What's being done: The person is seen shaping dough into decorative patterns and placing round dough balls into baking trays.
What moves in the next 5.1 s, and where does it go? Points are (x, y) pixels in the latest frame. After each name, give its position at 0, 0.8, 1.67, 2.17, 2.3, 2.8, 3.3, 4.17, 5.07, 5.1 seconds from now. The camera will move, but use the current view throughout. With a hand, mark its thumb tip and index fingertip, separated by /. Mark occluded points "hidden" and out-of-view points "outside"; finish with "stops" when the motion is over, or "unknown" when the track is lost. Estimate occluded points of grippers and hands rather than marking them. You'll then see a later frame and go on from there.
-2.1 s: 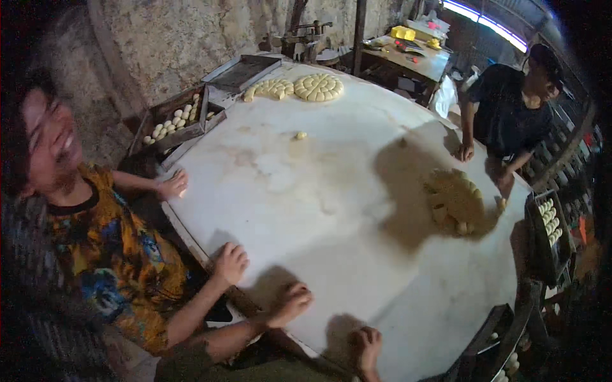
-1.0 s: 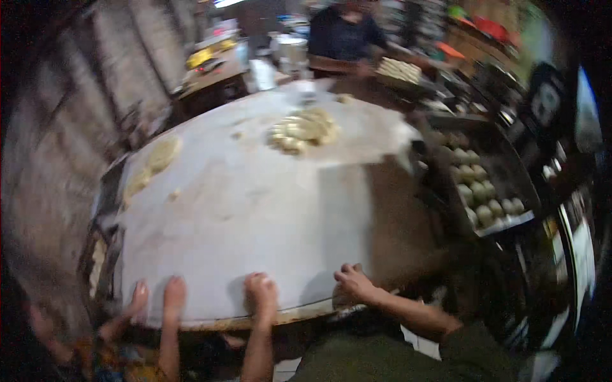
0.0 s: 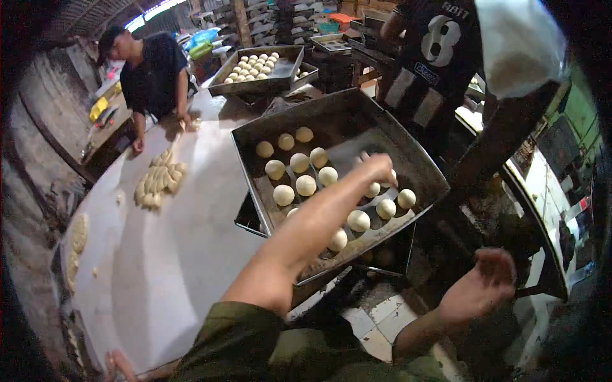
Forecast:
dough ball: hidden (215, 163) (253, 325) (267, 329) (248, 324) (186, 222) (231, 280) (235, 260) (226, 279) (230, 286)
dough ball: hidden hidden hidden hidden hidden (207, 336) (159, 317) (163, 297) (164, 301) (167, 309)
dough piece: hidden hidden (259, 309) (127, 213) (137, 216) stops
left hand: (395, 164)/(387, 143) (145, 296)/(133, 293) (218, 302)/(222, 301) (132, 273)/(120, 275) (190, 314)/(189, 306) (204, 336)/(210, 331) (158, 311)/(158, 311) (167, 294)/(165, 296) (163, 296)/(163, 299) (167, 304)/(167, 306)
right hand: (507, 293)/(506, 259) (214, 158)/(223, 156) (241, 319)/(242, 316) (258, 333)/(252, 311) (235, 331)/(236, 317) (179, 221)/(187, 215) (219, 277)/(224, 275) (227, 272)/(225, 267) (216, 273)/(219, 270) (217, 279)/(220, 276)

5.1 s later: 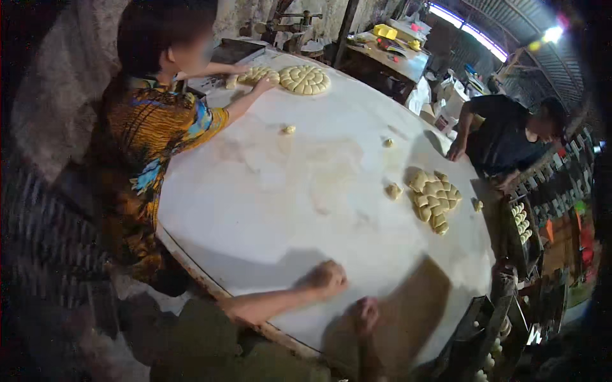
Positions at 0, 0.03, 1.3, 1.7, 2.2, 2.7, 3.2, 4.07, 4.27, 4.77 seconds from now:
dough ball: (366, 310) (361, 317) (496, 375) stops
dough ball: (331, 278) (325, 286) (439, 332) outside hidden hidden hidden outside stops
dough ball: hidden hidden hidden hidden hidden (440, 222) (353, 324) outside (358, 373) (343, 338)
left hand: (338, 276)/(333, 275) (333, 285)/(328, 285) (452, 350)/(459, 336) (512, 371)/(523, 360) (378, 293)/(381, 273) (319, 332)/(315, 310) (321, 326)/(316, 306) (364, 346)/(367, 351) (354, 375)/(358, 363) (322, 340)/(333, 337)
right hand: (374, 304)/(374, 302) (368, 308)/(369, 306) (506, 371)/(506, 370) unknown

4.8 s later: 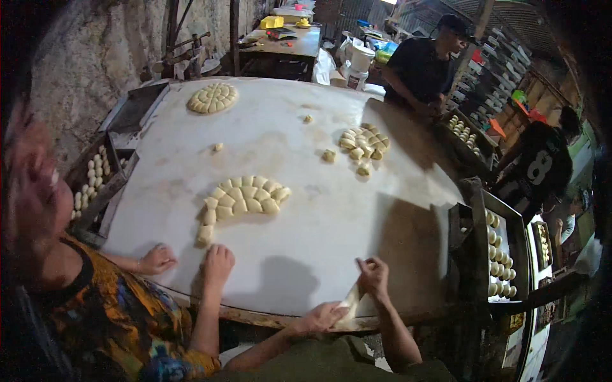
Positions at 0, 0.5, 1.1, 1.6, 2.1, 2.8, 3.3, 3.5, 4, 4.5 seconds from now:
dough ball: (354, 296) (513, 186) (408, 256) (360, 277) (373, 313) (367, 301) (391, 264) (364, 301) (541, 260) (506, 250)
dough ball: hidden (306, 313) (328, 288) (318, 276) (281, 280) (289, 272) (294, 266) (296, 264) (279, 253) (495, 237)
left hand: (337, 305)/(345, 299) (301, 304)/(309, 303) (323, 285)/(315, 281) (330, 265)/(324, 267) (307, 275)/(301, 270) (309, 270)/(306, 264) (315, 250)/(308, 245) (318, 260)/(313, 258) (300, 247)/(295, 246) (496, 242)/(497, 228)
right hand: (356, 259)/(360, 267) (507, 161)/(507, 154) (412, 239)/(402, 242) (356, 276)/(358, 269) (365, 300)/(364, 292) (364, 292)/(365, 292) (374, 270)/(379, 262) (358, 297)/(360, 292) (537, 263)/(537, 249) (536, 248)/(535, 242)

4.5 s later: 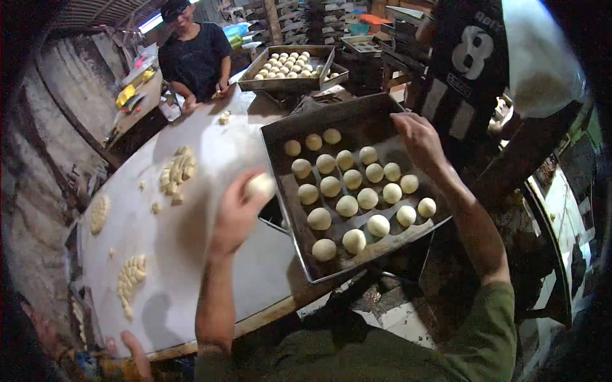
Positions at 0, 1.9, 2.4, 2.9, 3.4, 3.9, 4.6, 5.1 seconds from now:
dough piece: (155, 207) (192, 230) (170, 296) (178, 293) (197, 299) (195, 305) (214, 285) (350, 135)
dough ball: (258, 187) hidden (378, 144) stops
dough ball: hidden (275, 312) (259, 262) (252, 277) (245, 295) (234, 303) (351, 141) (334, 140)
left hand: (265, 191)/(263, 169) (195, 228)/(196, 229) (178, 287)/(174, 287) (188, 287)/(183, 287) (201, 291)/(198, 290) (201, 293)/(200, 294) (205, 273)/(212, 276) (365, 113)/(353, 105)
right hand: (399, 120)/(393, 113) (291, 298)/(289, 300) (250, 262)/(251, 261) (239, 277)/(240, 276) (244, 295)/(244, 286) (219, 301)/(222, 296) (351, 134)/(363, 129) (467, 223)/(465, 201)

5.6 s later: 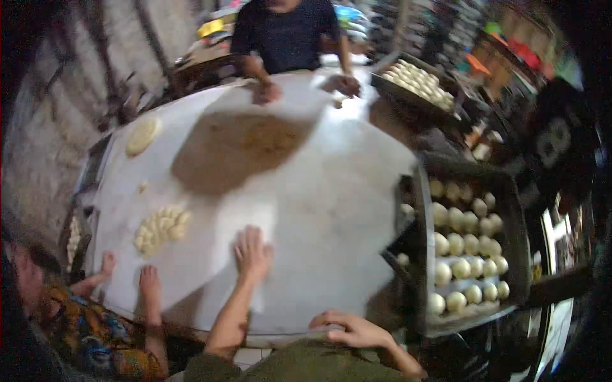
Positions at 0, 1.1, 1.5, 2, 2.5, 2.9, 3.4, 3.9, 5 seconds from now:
dough ball: hidden (297, 266) (342, 304) (265, 291) (312, 314) (290, 320) (302, 306) (294, 280) (297, 286)
dough ball: hidden hidden (306, 350) (196, 300) (204, 302) (213, 310) (204, 294) (221, 270) (210, 272)
left hand: (272, 246)/(258, 229) (274, 266)/(264, 250) (315, 343)/(318, 334) (206, 291)/(199, 287) (212, 295)/(206, 291) (221, 304)/(216, 300) (220, 288)/(215, 286) (231, 271)/(226, 272) (223, 265)/(220, 267)
right hand: (327, 335)/(319, 324) (299, 258)/(304, 256) (350, 278)/(340, 280) (327, 284)/(320, 279) (308, 306)/(308, 298) (290, 311)/(291, 303) (303, 298)/(304, 287) (292, 274)/(295, 274) (292, 279)/(294, 273)

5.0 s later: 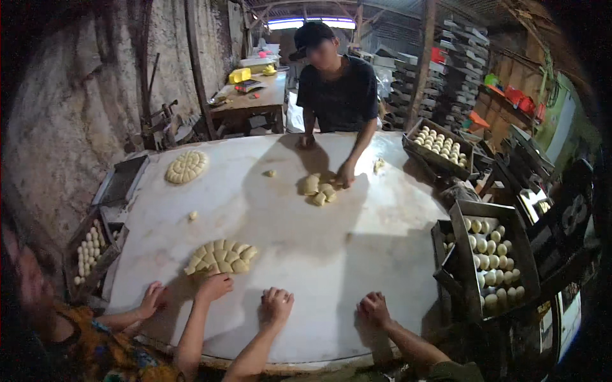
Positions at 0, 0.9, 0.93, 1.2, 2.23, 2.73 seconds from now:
dough ball: (371, 308) (547, 202) (543, 202) (527, 219) hidden hidden
dough ball: (278, 302) (307, 327) (320, 323) (442, 254) hidden hidden
left hand: (294, 296)/(289, 297) (306, 316)/(305, 318) (317, 311)/(317, 313) (445, 256)/(443, 242) (312, 288)/(299, 275) (333, 289)/(315, 274)
right hand: (356, 307)/(357, 303) (530, 198)/(530, 193) (528, 198)/(528, 197) (513, 213)/(513, 212) (385, 299)/(382, 300) (337, 189)/(343, 191)

